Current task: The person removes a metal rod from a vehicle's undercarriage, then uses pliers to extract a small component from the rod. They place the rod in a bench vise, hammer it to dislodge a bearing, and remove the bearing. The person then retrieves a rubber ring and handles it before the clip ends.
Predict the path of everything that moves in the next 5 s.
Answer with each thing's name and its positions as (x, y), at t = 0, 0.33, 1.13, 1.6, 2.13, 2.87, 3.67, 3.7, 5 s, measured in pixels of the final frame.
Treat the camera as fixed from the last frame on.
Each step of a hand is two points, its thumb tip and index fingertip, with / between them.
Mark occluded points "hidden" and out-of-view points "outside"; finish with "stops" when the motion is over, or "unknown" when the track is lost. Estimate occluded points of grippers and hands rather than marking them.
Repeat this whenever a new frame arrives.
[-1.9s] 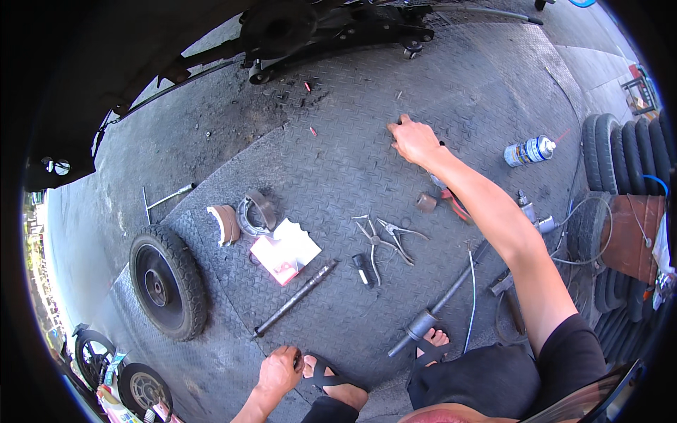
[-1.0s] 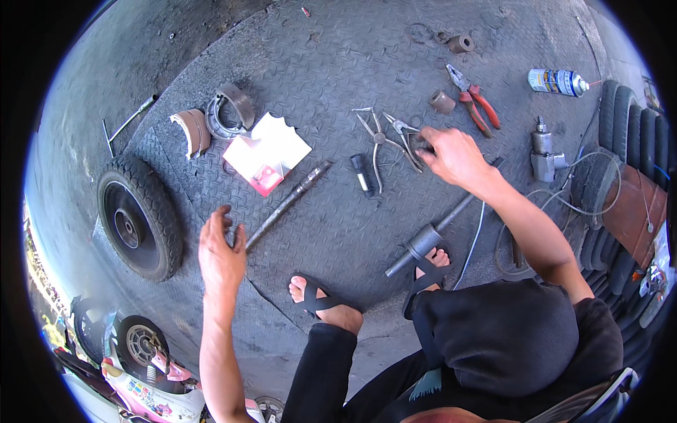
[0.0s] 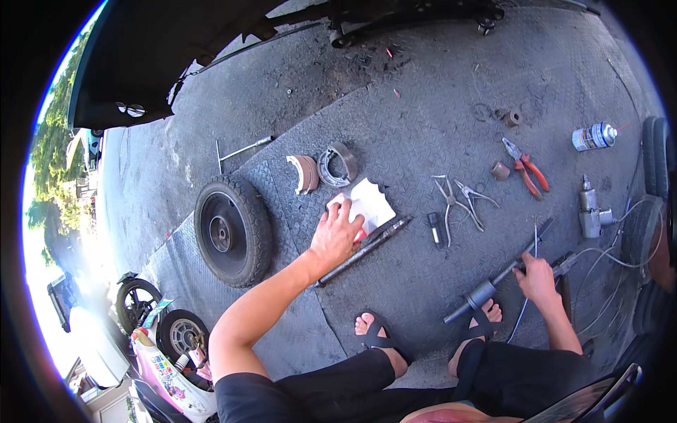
red and white cardboard box: (361, 209) (341, 256) (302, 277) stops
thin dark flat ring: (331, 206) (331, 206) (366, 221) (400, 235) (435, 355) (440, 366) (443, 358) (443, 359) (442, 397)
left hand: (358, 244)/(358, 219) (366, 288)/(351, 280) (340, 214)/(331, 194) (393, 237)/(390, 226) (423, 341)/(428, 317) (411, 335)/(430, 323) (426, 358)/(439, 324) (426, 356)/(437, 324) (429, 371)/(396, 352)
right hand: (517, 270)/(522, 261) (500, 289)/(505, 283) (441, 303)/(447, 292) (480, 300)/(483, 288) (464, 344)/(461, 324) (475, 351)/(467, 336) (470, 351)/(463, 337) (467, 354)/(461, 337) (462, 352)/(447, 369)

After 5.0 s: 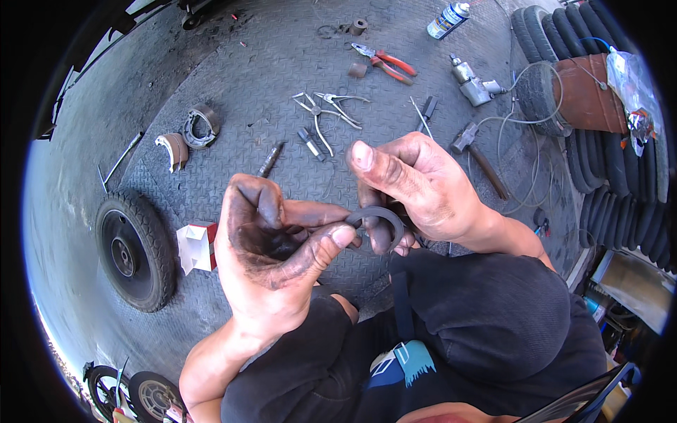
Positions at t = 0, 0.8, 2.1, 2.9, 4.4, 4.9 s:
thin dark flat ring: (376, 228) (352, 212) (371, 227) (314, 243) hidden hidden
left hand: (345, 231)/(281, 215) (344, 239)/(323, 205) (352, 248)/(342, 225) (325, 246)/(321, 244) unknown
right hand: (353, 142)/(370, 219) (370, 184)/(357, 192) (363, 153)/(367, 209) (354, 212)/(365, 215) outside outside

